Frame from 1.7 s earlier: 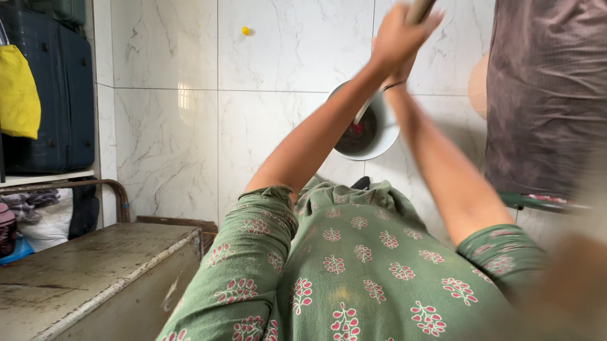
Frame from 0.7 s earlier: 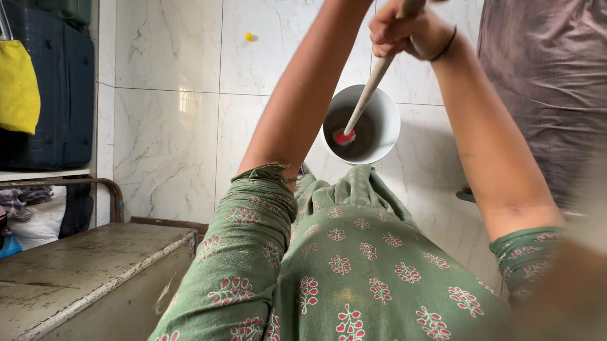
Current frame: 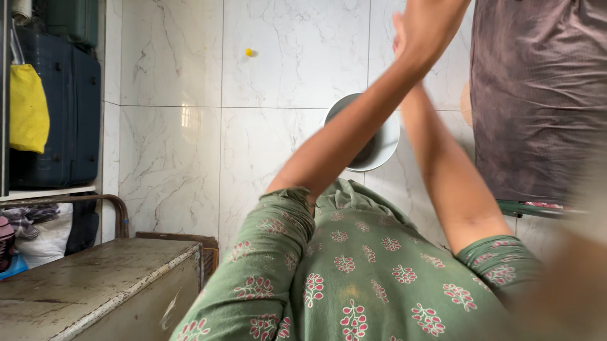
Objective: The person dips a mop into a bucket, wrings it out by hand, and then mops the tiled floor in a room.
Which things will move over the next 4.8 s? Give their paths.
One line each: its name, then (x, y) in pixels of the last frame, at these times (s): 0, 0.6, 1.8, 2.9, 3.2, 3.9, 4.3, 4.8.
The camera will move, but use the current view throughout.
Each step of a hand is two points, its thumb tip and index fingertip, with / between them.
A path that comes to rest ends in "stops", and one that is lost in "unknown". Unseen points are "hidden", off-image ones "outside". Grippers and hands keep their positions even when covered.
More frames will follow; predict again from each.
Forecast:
string mop with wooden handle: (386, 67) (403, 55) (291, 11) (237, 60) (234, 87) (216, 67) (248, 35) (245, 47)
left hand: outside/(450, 16) (430, 53)/(397, 67) (315, 36)/(295, 47) (300, 64)/(290, 81) (292, 50)/(274, 72) (272, 46)/(256, 59) (305, 45)/(290, 56) (305, 44)/(286, 53)
right hand: (381, 53)/(380, 53) (361, 85)/(364, 78) (353, 75)/(340, 90) (316, 110)/(294, 115) (335, 111)/(323, 96) (343, 109)/(336, 109) (350, 71)/(326, 76) (351, 92)/(345, 93)

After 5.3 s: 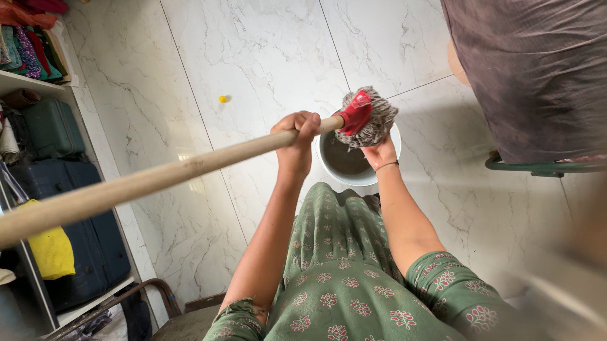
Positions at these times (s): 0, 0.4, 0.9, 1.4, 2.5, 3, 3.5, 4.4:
string mop with wooden handle: (254, 148) (261, 153) (279, 165) (300, 171) (294, 186) (310, 194) (268, 170) (258, 162)
left hand: (317, 118)/(305, 139) (322, 123)/(306, 144) (333, 131)/(316, 148) (344, 132)/(328, 148) (336, 159)/(318, 171) (348, 169)/(331, 173) (320, 150)/(308, 166) (324, 169)/(307, 177)
right hand: (385, 124)/(374, 115) (413, 117)/(378, 98) (385, 104)/(367, 97) (400, 122)/(362, 105) (381, 104)/(363, 107) (357, 120)/(357, 123) (382, 127)/(358, 122) (381, 118)/(362, 114)

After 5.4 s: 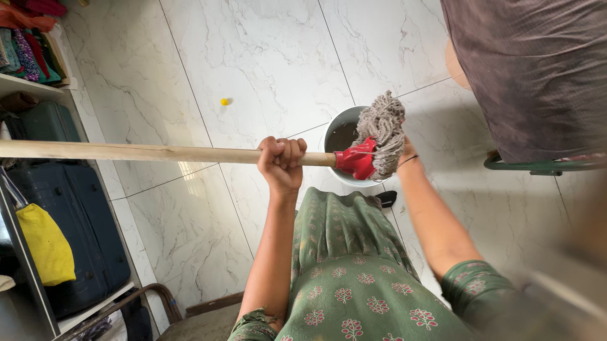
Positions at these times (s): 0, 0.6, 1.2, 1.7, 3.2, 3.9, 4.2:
string mop with wooden handle: (242, 156) (252, 159) (276, 132) (228, 156) (298, 155) (271, 174) (276, 178)
left hand: (282, 143)/(273, 163) (302, 153)/(290, 169) (336, 144)/(327, 154) (259, 140)/(254, 156) (361, 169)/(348, 178) (328, 175)/(309, 185) (330, 178)/(310, 186)
right hand: (380, 129)/(367, 119) (418, 92)/(404, 85) (359, 121)/(364, 106) (390, 122)/(378, 111) (362, 133)/(361, 124) (362, 99)/(354, 101) (354, 93)/(353, 106)

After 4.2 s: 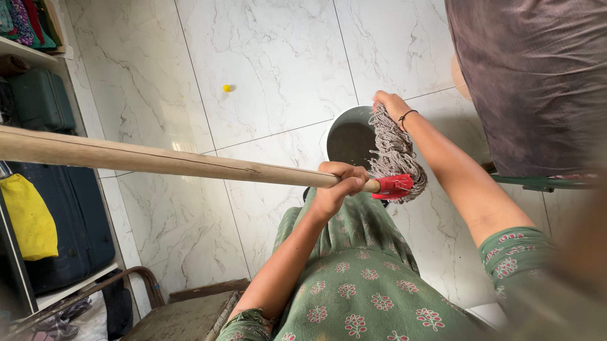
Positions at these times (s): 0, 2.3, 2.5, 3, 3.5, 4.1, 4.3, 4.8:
string mop with wooden handle: (294, 177) (443, 4) outside outside outside outside outside outside
left hand: (360, 180)/(337, 188) (431, 35)/(413, 34) outside unknown

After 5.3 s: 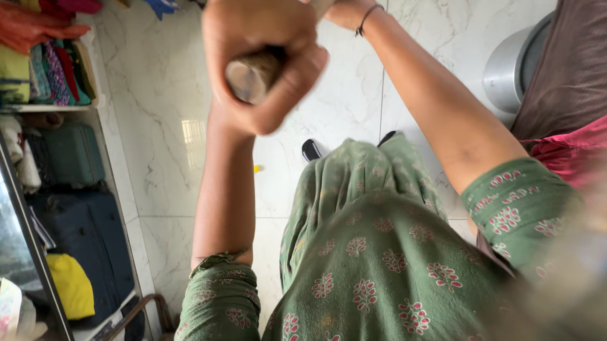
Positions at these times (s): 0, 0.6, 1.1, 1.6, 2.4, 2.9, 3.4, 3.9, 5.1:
string mop with wooden handle: (285, 40) (396, 19) (412, 25) (271, 62) (337, 54) (410, 54) (269, 71) (217, 101) (323, 35)
left hand: (303, 54)/(276, 65) (344, 31)/(332, 48) (383, 30)/(361, 41) (271, 120)/(261, 132) (272, 82)/(263, 66) (366, 70)/(368, 65) (187, 154)/(191, 156) (99, 194)/(119, 179) (243, 5)/(254, 26)
right hand: (308, 8)/(311, 8) (391, 23)/(401, 23) (402, 32)/(421, 29) (272, 59)/(280, 50) (336, 56)/(346, 59) (409, 54)/(416, 56) (283, 66)/(292, 63) (238, 98)/(245, 93) (330, 46)/(340, 44)

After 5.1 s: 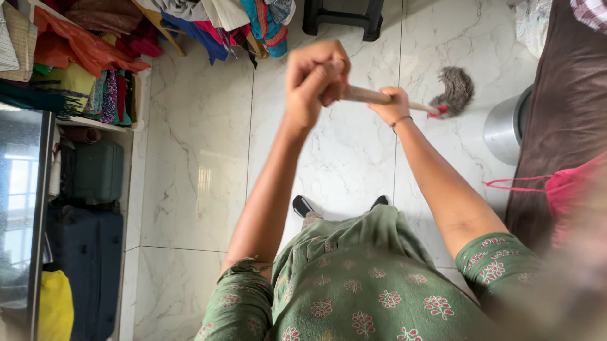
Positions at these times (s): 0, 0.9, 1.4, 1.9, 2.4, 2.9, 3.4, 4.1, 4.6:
string mop with wooden handle: (375, 97) (266, 89) (305, 84) (424, 78) (391, 88) (276, 72) (200, 103) (185, 103) (339, 68)
left hand: (334, 63)/(338, 81) (228, 36)/(230, 48) unknown
right hand: (368, 104)/(378, 104) (259, 101)/(266, 98) (311, 97)/(316, 95) (412, 87)/(415, 87) (372, 93)/(383, 97) (263, 83)/(265, 73) (210, 109)/(219, 107) (195, 115)/(202, 112) (332, 77)/(338, 77)

